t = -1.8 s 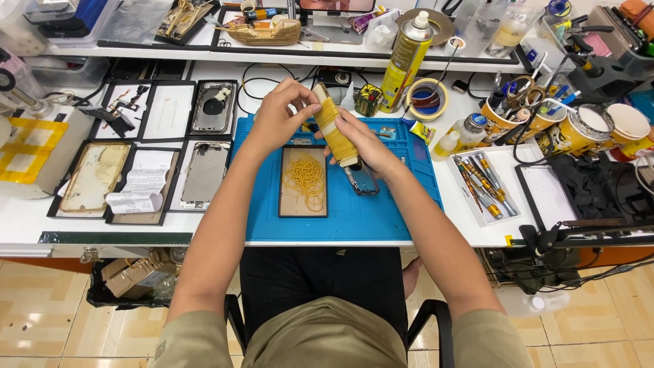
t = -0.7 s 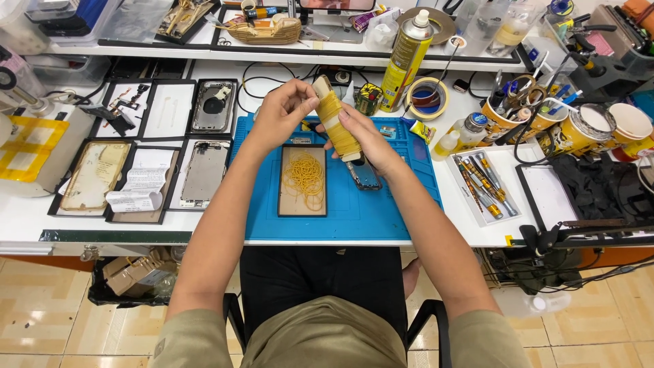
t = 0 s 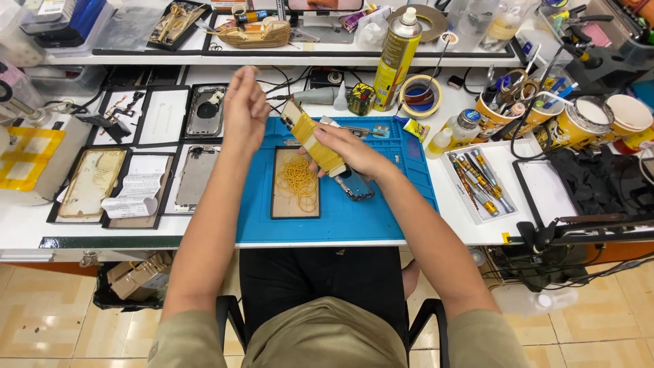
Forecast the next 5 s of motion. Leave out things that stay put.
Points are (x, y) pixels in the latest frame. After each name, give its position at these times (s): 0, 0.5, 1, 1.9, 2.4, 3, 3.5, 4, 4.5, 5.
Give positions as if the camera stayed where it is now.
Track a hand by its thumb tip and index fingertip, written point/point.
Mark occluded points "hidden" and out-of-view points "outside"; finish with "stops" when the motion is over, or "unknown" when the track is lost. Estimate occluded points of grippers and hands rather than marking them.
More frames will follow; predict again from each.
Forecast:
gold phone wrapped in rubber bands: (313, 139) (340, 107) (336, 110) (320, 131) stops
yellow rubber band: hidden (292, 141) (295, 168) hidden hidden hidden hidden hidden hidden hidden
left hand: (249, 69)/(258, 71) (299, 132)/(299, 135) (295, 166)/(294, 161) (303, 109)/(300, 107) (303, 108)/(300, 105) (309, 107)/(306, 104) (303, 106)/(302, 105) (308, 110)/(304, 106) (305, 112)/(301, 108) (303, 104)/(301, 103)
right hand: (313, 131)/(300, 125) (347, 97)/(333, 94) (344, 98)/(332, 97) (321, 122)/(308, 112) (322, 120)/(310, 111) (322, 118)/(314, 109) (320, 119)/(314, 112) (320, 119)/(314, 110) (317, 124)/(311, 114) (321, 119)/(314, 110)

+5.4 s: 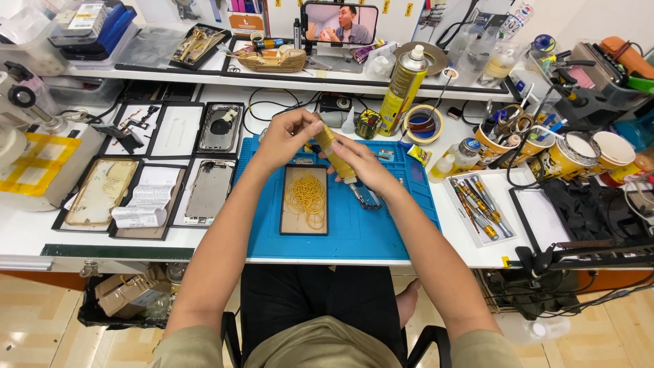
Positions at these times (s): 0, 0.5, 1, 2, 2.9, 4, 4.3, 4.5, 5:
gold phone wrapped in rubber bands: (334, 151) (345, 145) (351, 138) (316, 164) (312, 168) (313, 166) (321, 150) (326, 138) (338, 143)
yellow rubber band: hidden (294, 156) (309, 181) hidden hidden hidden hidden hidden hidden
left hand: (324, 123)/(323, 128) (299, 139)/(299, 144) (310, 177)/(307, 178) (411, 297)/(430, 297) (368, 297)/(393, 281) (415, 288)/(380, 282) (350, 142)/(338, 158) (317, 100)/(305, 77) (325, 127)/(321, 102)
right hand: (334, 143)/(326, 133) (342, 152)/(331, 130) (335, 153)/(337, 134) (317, 183)/(318, 136) (314, 187)/(316, 138) (319, 178)/(312, 135) (326, 163)/(330, 129) (332, 158)/(338, 115) (337, 161)/(319, 152)

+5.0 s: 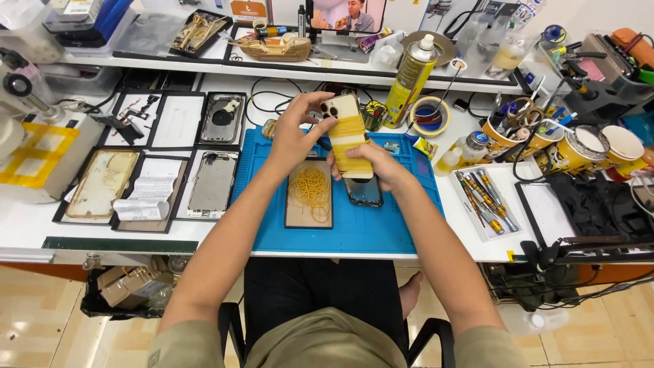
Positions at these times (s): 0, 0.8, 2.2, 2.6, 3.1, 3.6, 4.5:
left hand: (335, 119)/(332, 93) (335, 122)/(330, 121) (331, 115)/(329, 119) (331, 118)/(330, 117) (335, 116)/(336, 119) (282, 82)/(289, 92) (320, 134)/(321, 131)
right hand: (346, 154)/(328, 144) (337, 149)/(337, 129) stops

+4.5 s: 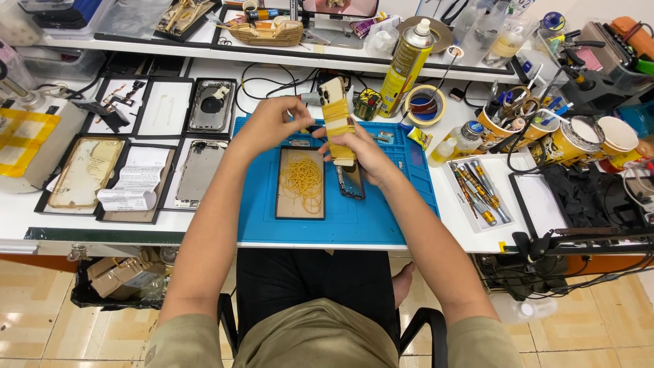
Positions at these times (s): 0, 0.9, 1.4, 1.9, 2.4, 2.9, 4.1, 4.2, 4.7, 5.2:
gold phone wrapped in rubber bands: (337, 121) (334, 128) (330, 134) (324, 135) (330, 133) (341, 121) (337, 127) stops
left hand: (309, 122)/(310, 118) (319, 104)/(316, 103) (321, 104)/(321, 108) (279, 78)/(286, 82) (274, 70)/(277, 77) (279, 77)/(283, 84) (322, 110)/(321, 101) (325, 111)/(323, 102) (323, 110)/(320, 109) (321, 109)/(321, 112)
right hand: (332, 138)/(326, 114) (327, 144)/(319, 116) (326, 144)/(319, 121) (324, 152)/(310, 128) (338, 146)/(310, 139) (341, 129)/(327, 121) (332, 143)/(329, 113) (330, 144)/(326, 114) (330, 148)/(322, 117) (332, 141)/(328, 113)

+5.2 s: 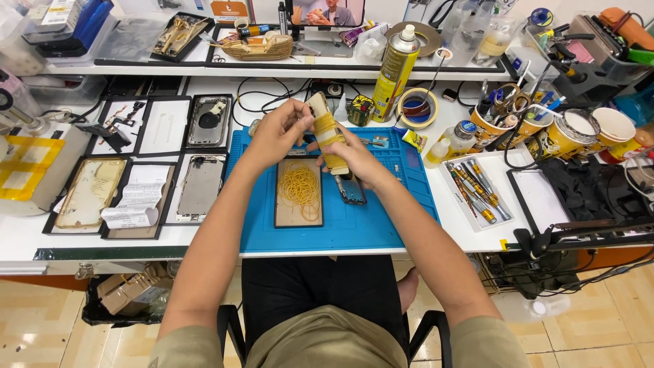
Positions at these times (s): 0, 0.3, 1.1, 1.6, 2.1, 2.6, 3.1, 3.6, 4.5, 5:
left hand: (310, 118)/(310, 120) (310, 114)/(312, 115) (282, 99)/(284, 101) (300, 173)/(300, 168) (311, 127)/(307, 121) (314, 125)/(313, 121) (312, 124)/(309, 122) (309, 115)/(313, 115) (257, 78)/(259, 86) (306, 187)/(302, 186)
right hand: (324, 148)/(319, 121) (319, 152)/(313, 127) (327, 143)/(328, 119) (327, 144)/(328, 121) (321, 154)/(316, 125) (323, 154)/(314, 126) (323, 154)/(312, 128) (319, 156)/(309, 131) (329, 140)/(308, 127) (328, 140)/(321, 124)

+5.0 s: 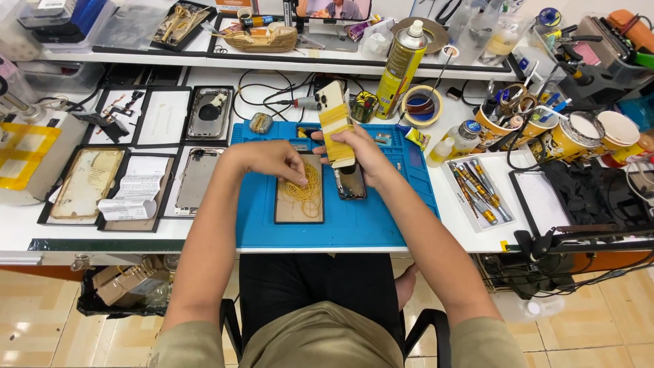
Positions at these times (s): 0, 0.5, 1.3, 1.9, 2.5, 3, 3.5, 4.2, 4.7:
gold phone wrapped in rubber bands: (335, 124) (332, 126) (329, 132) (328, 132) (328, 133) (328, 133) (332, 129) (320, 139) (339, 120)
left hand: (307, 184)/(304, 183) (312, 142)/(310, 140) (319, 118)/(317, 110) (316, 116)/(315, 113) (318, 117)/(316, 114) (316, 116)/(316, 116) (315, 110)/(315, 112) (273, 82)/(272, 87) (257, 71)/(258, 76)
right hand: (332, 136)/(324, 120) (328, 140)/(321, 121) (322, 148)/(315, 125) (324, 150)/(313, 127) (323, 150)/(314, 127) (321, 151)/(312, 126) (327, 143)/(321, 120) (321, 156)/(307, 133) (344, 129)/(321, 117)

